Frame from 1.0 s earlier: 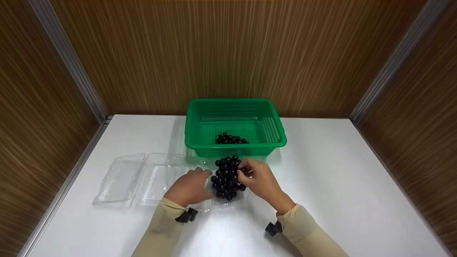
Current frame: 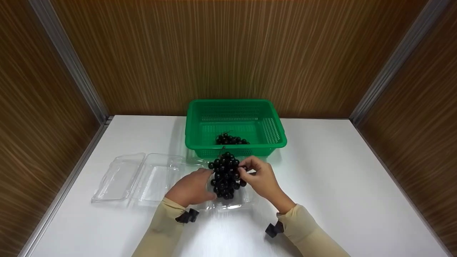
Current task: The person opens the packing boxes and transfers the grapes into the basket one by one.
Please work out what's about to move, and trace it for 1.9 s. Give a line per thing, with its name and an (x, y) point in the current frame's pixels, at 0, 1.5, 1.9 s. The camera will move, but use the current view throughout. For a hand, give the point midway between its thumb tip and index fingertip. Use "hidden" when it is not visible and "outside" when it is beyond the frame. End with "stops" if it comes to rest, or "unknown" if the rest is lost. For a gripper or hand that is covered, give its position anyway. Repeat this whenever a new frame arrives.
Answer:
bunch of black grapes: (226, 176) (232, 167) (232, 168)
left hand: (219, 183) (217, 170) (217, 168)
right hand: (243, 167) (250, 159) (251, 158)

